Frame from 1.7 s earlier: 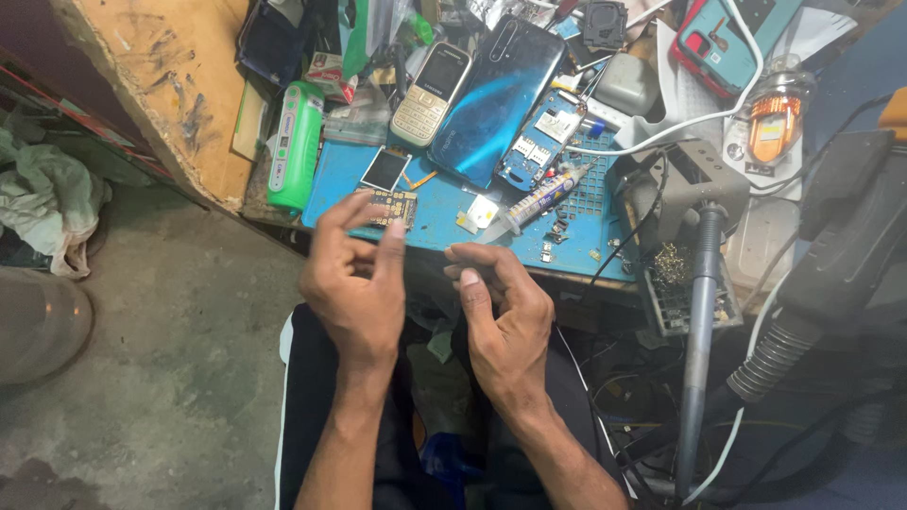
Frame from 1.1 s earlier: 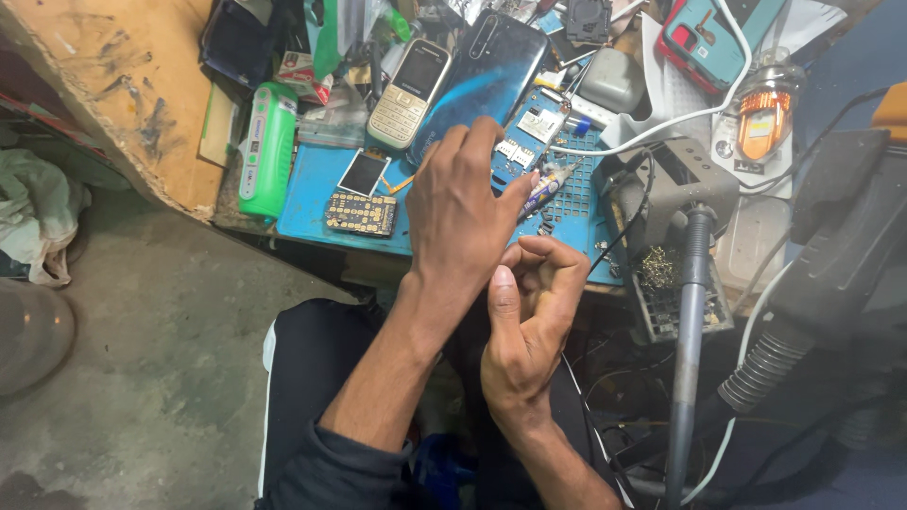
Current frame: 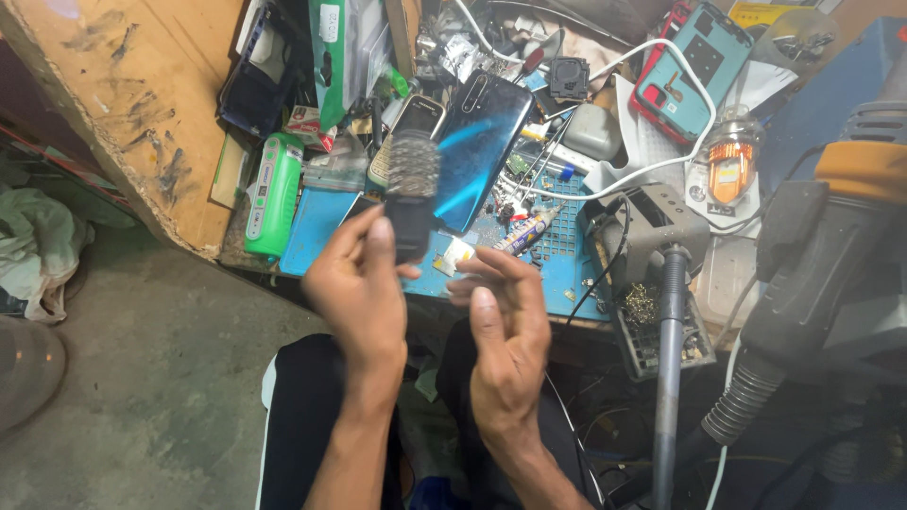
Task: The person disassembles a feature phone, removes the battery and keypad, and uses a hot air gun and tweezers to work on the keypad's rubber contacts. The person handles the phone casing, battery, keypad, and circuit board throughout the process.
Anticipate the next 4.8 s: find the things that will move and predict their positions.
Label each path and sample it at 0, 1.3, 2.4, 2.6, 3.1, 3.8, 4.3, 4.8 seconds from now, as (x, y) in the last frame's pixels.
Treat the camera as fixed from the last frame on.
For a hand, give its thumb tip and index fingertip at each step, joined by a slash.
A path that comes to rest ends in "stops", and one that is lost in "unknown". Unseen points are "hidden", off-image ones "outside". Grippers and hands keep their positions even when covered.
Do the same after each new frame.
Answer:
black phone casing with keypad: (411, 191) (391, 219) (384, 183) (382, 201) (386, 208) (399, 203) (410, 207) (442, 192)
left hand: (387, 221)/(393, 204) (347, 245)/(360, 231) (337, 188)/(336, 160) (346, 201)/(336, 155) (342, 212)/(336, 162) (361, 205)/(335, 170) (378, 219)/(357, 189) (404, 256)/(435, 224)
right hand: (480, 291)/(480, 253) (411, 243)/(397, 199) (411, 212)/(393, 170) (380, 235)/(387, 182) (372, 249)/(393, 174) (404, 231)/(433, 169) (429, 208)/(448, 183) (457, 207)/(473, 156)

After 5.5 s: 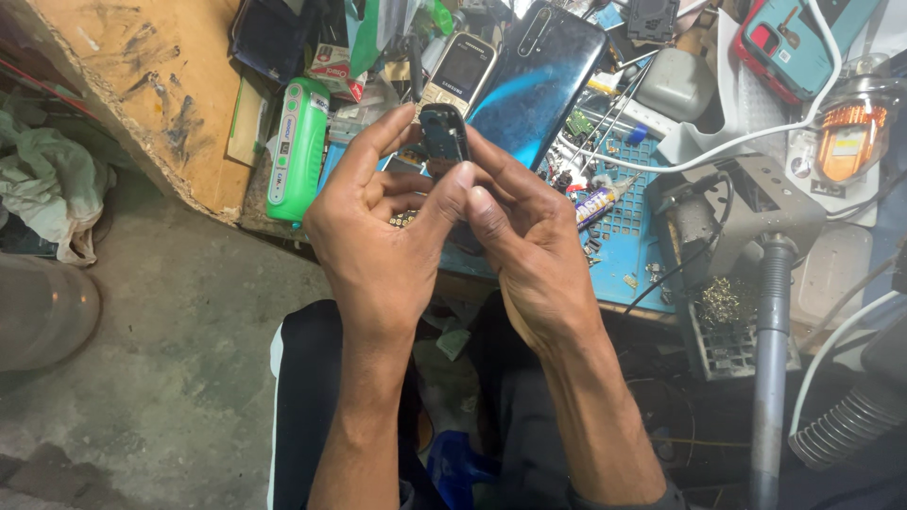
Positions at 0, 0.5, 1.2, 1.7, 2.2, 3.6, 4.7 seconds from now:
black phone casing with keypad: (444, 146) (439, 150) (451, 159) (456, 158) (440, 161) (443, 215) (435, 210)
blue phone circuit board with screen: (445, 143) (442, 146) hidden hidden hidden (459, 196) (460, 202)
left hand: (471, 168)/(408, 103) (458, 170)/(406, 110) (462, 166)/(422, 109) (445, 171)/(411, 108) (442, 163)/(399, 103) (454, 166)/(453, 133) (439, 160)/(430, 121)
right hand: (467, 196)/(457, 130) (461, 198)/(453, 138) (462, 192)/(457, 136) (450, 204)/(478, 128) (448, 201)/(447, 145) (460, 201)/(481, 154) (456, 200)/(478, 149)

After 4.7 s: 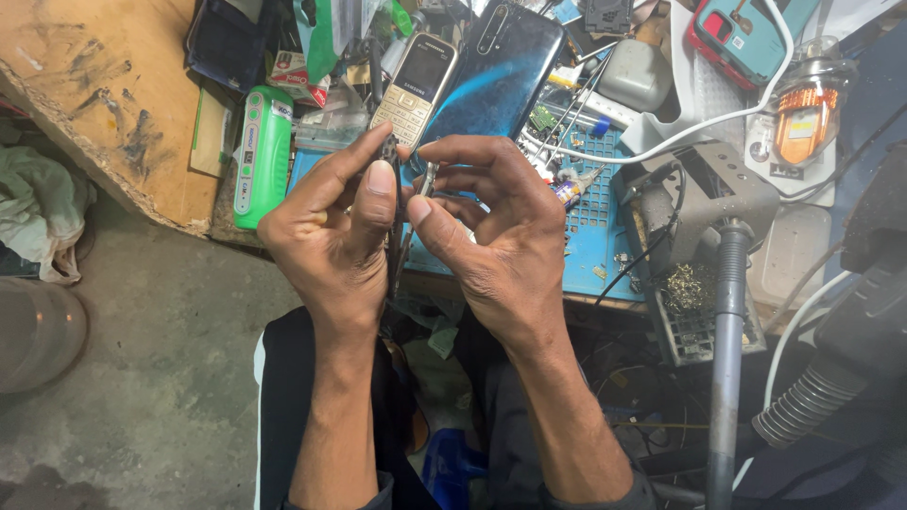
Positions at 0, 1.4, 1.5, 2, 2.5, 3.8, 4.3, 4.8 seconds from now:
black phone casing with keypad: (393, 220) (377, 208) (373, 212) (362, 196) (355, 187) (369, 191) (389, 198) (403, 197)
blue phone circuit board with screen: (417, 210) (432, 208) (429, 208) (439, 197) (433, 192) (449, 186) (447, 189) (447, 177)
left hand: (390, 169)/(382, 129) (334, 155)/(373, 139) (335, 151)/(374, 137) (298, 140)/(354, 117) (281, 148)/(349, 116) (427, 184)/(381, 149) (436, 191)/(385, 136) (431, 193)/(379, 147)
right hand: (413, 208)/(431, 156) (405, 223)/(433, 157) (400, 219)/(427, 144) (421, 195)/(453, 100) (432, 191)/(471, 90) (453, 177)/(486, 123) (449, 191)/(482, 145) (442, 178)/(476, 136)

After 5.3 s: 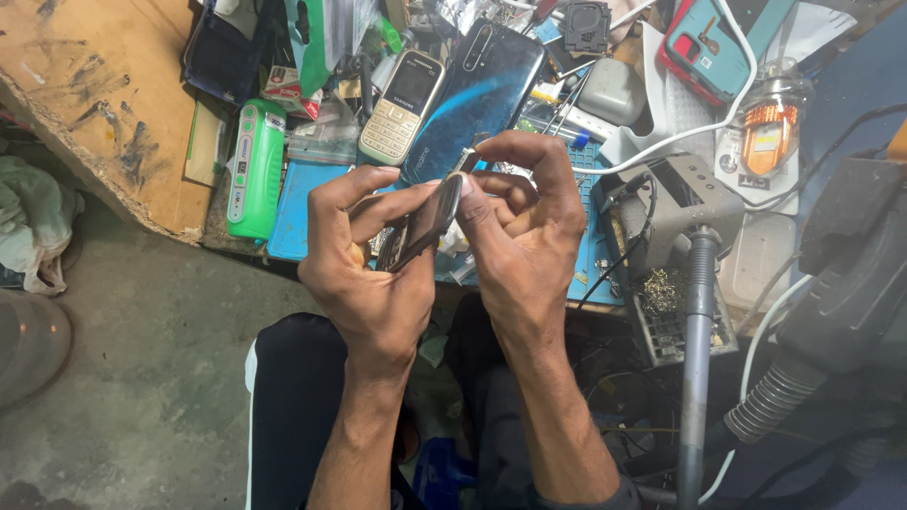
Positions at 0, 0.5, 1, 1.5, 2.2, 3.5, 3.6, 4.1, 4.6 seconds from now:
black phone casing with keypad: (421, 227) (416, 226) (407, 222) (368, 198) (325, 196) (437, 188) (452, 187) (427, 197) (421, 182)
blue phone circuit board with screen: (462, 177) (455, 186) (456, 184) (431, 185) (388, 180) (503, 183) (514, 185) (485, 195) (485, 188)
left hand: (439, 202)/(390, 184) (432, 203)/(379, 185) (432, 201)/(375, 180) (403, 180)/(366, 148) (385, 186)/(322, 124) (307, 171)/(321, 171) (305, 177)/(304, 190) (406, 212)/(388, 185) (430, 235)/(395, 191)
right hand: (457, 180)/(486, 149) (434, 190)/(471, 158) (432, 190)/(483, 127) (425, 192)/(434, 158) (387, 215)/(387, 145) (454, 186)/(486, 158) (465, 182)/(501, 161) (442, 200)/(476, 174) (471, 195)/(484, 168)

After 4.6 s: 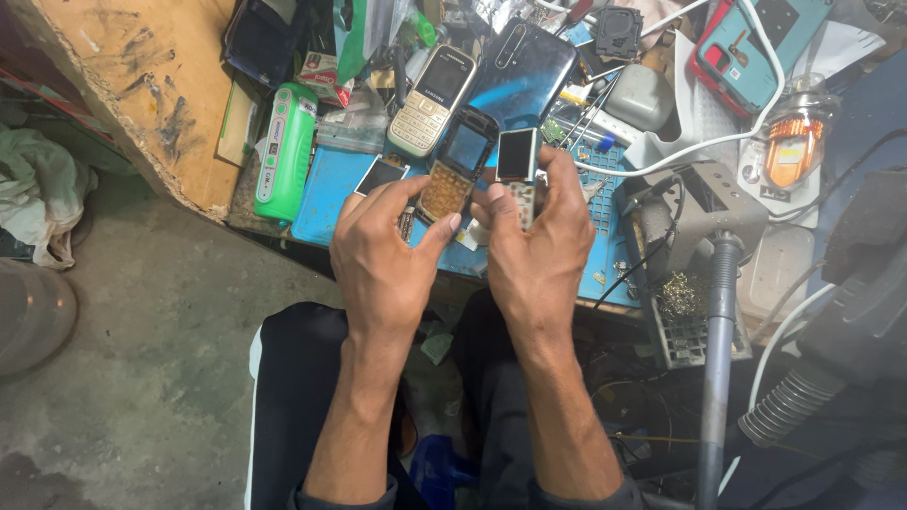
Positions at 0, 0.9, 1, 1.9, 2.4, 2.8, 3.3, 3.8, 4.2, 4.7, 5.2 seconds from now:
black phone casing with keypad: (455, 167) (480, 132) stops
blue phone circuit board with screen: (514, 178) (424, 188) (431, 187) (421, 182) (439, 184) (445, 186) (449, 194) (457, 186) (463, 185) (457, 187) (452, 182)
left hand: (455, 222)/(425, 176) (391, 159)/(384, 137) (389, 163)/(381, 139) (406, 179)/(388, 148) (410, 171)/(402, 142) (426, 175)/(415, 157) (434, 159)/(417, 150) (424, 162)/(406, 133) (440, 183)/(411, 117) (447, 186)/(395, 142) (409, 163)/(381, 124)
right hand: (501, 184)/(515, 159) (431, 212)/(416, 163) (418, 217)/(427, 154) (421, 213)/(424, 153) (464, 181)/(421, 159) (480, 181)/(425, 161) (480, 184)/(424, 172) (504, 169)/(448, 169) (507, 169)/(455, 166) (500, 171)/(447, 176) (473, 178)/(434, 167)

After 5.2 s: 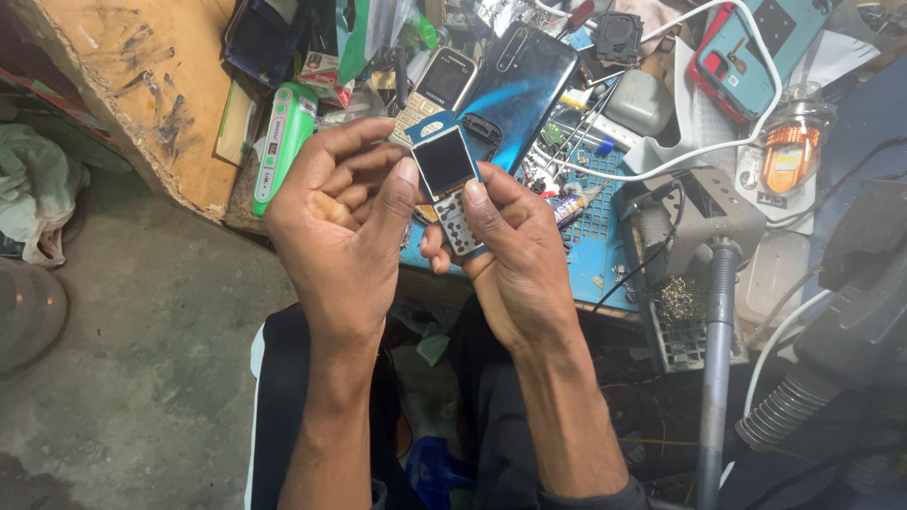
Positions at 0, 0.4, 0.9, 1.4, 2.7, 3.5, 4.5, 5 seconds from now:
blue phone circuit board with screen: (452, 186) (458, 183) (457, 180) (438, 172) (465, 169) (483, 168) (450, 172) (491, 154)
left hand: (409, 166)/(382, 128) (425, 163)/(414, 143) (449, 165)/(427, 146) (446, 174)/(403, 142) (446, 170)/(426, 151) (462, 196)/(457, 172) (426, 172)/(407, 159) (474, 207)/(474, 203)
right hand: (473, 182)/(434, 171) (496, 172)/(444, 164) (490, 183)/(442, 155) (463, 202)/(430, 150) (498, 177)/(461, 138) (527, 175)/(482, 151) (490, 177)/(447, 153) (530, 169)/(486, 142)

